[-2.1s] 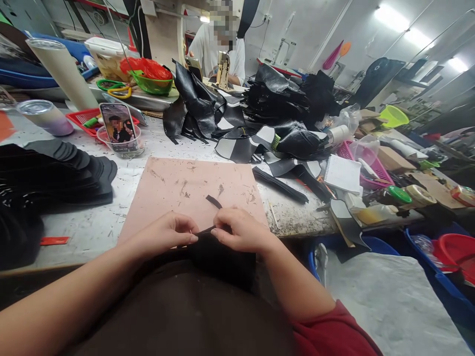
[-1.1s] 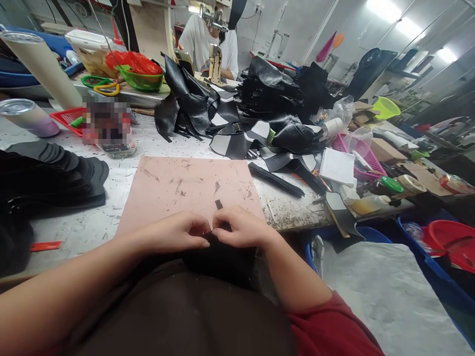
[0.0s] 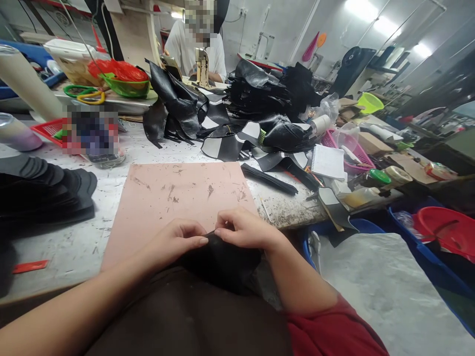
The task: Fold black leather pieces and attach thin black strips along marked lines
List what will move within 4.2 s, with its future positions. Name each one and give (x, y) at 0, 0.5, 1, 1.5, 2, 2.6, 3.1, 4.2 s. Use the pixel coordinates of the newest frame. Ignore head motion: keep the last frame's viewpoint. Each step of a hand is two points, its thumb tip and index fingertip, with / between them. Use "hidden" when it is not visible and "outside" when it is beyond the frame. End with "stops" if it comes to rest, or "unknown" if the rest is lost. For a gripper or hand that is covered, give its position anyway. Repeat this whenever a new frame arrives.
black leather piece with edge strip: (221, 260) (216, 264) (218, 255) (216, 255) (218, 251) (217, 247) (217, 246) (208, 249)
left hand: (211, 239)/(205, 246) (210, 244)/(202, 245) (208, 239)/(203, 244) (213, 233)/(201, 239) (220, 224)/(215, 229) (221, 219)/(216, 223) (219, 221)/(224, 222) (213, 220)/(206, 225)
right hand: (219, 232)/(221, 236) (216, 235)/(219, 236) (229, 228)/(233, 230) (226, 226)/(232, 230) (228, 221)/(235, 226) (226, 220)/(233, 223) (228, 220)/(234, 224) (222, 223)/(224, 227)

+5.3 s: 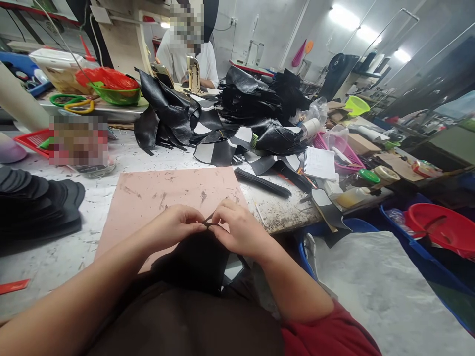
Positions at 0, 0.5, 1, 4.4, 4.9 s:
black leather piece with edge strip: (199, 259) (201, 258) (199, 256) (158, 114) (158, 114)
right hand: (214, 227)/(215, 228) (211, 227)/(214, 228) (214, 226)/(214, 223) (258, 176)/(254, 176) (250, 171)/(249, 174)

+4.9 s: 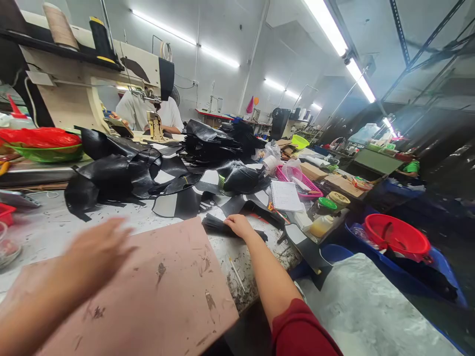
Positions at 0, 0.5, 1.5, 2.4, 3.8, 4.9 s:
left hand: (158, 243)/(157, 232) (220, 245)/(216, 232) (220, 243)/(217, 232) (220, 242)/(218, 234) (208, 239)/(211, 239) (204, 237)/(212, 233)
right hand: (225, 223)/(224, 225) (226, 227)/(220, 222) (222, 223)/(220, 223) (222, 227)/(221, 224) (226, 234)/(224, 232) (225, 237)/(219, 236)

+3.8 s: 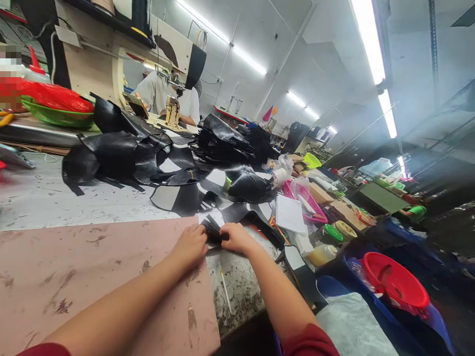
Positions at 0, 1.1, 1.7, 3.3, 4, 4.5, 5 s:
black leather boot upper: (177, 198) (177, 198) (177, 198) (177, 198) (177, 198) (177, 198) (188, 181)
thin black split strip: hidden (218, 237) (236, 241) (212, 323) outside (130, 352) outside
left hand: (203, 243)/(205, 243) (199, 240)/(208, 237) (219, 244)/(222, 245) (205, 293)/(206, 284) outside (207, 226)/(202, 216) (172, 184)/(168, 176)
right hand: (222, 241)/(220, 238) (221, 244)/(215, 242) (239, 245)/(241, 244) unknown

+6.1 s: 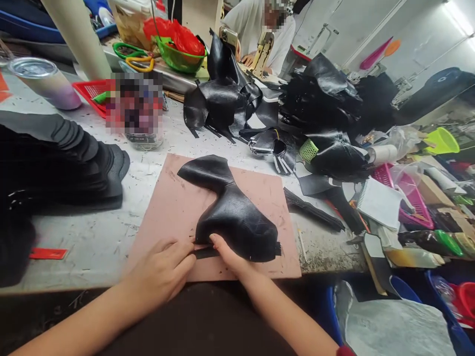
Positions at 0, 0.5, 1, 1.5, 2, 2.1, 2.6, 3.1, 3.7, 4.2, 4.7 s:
black leather boot upper: (230, 206) (229, 209) (230, 207) (227, 206) (228, 205) (228, 205) (224, 204) (223, 201) (223, 200) (220, 216) (224, 213)
thin black split strip: (207, 251) (203, 254) (205, 253) (217, 248) (222, 248) (226, 247) (233, 246) (236, 245) (243, 247) (225, 285) (231, 282)
left hand: (186, 261)/(191, 266) (189, 267)/(189, 269) (198, 268)/(192, 268) (208, 269)/(210, 245) (220, 269)/(217, 242) (222, 272)/(218, 243) (228, 272)/(223, 244) (231, 271)/(226, 242) (235, 268)/(233, 244) (224, 260)/(220, 253) (230, 254)/(221, 248)
right hand: (214, 239)/(210, 238) (213, 242)/(219, 225) (215, 241)/(218, 227) (226, 242)/(223, 229) (230, 246)/(231, 234) (237, 248)/(238, 235) (243, 237)/(243, 227) (242, 233)/(242, 223) (252, 236)/(250, 235) (242, 268)/(239, 256) (243, 271)/(240, 262)

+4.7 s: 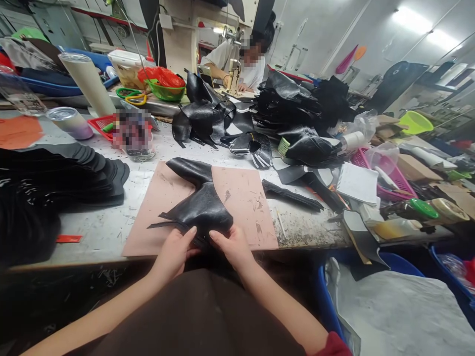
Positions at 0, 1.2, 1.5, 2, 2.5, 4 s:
black leather boot upper: (202, 200) (201, 202) (201, 202) (203, 202) (202, 203) (217, 193)
thin black split strip: (200, 241) (193, 237) (192, 238) (193, 235) (193, 236) (227, 227)
left hand: (202, 225)/(198, 224) (205, 232)/(198, 221) (209, 235)/(202, 222) (211, 232)/(206, 243) (212, 238)/(206, 231) (225, 242)/(223, 251)
right hand: (209, 233)/(210, 230) (209, 233)/(208, 233) (211, 230)/(209, 232) (215, 233)/(217, 235) (214, 233)/(218, 239) (287, 225)/(285, 215)

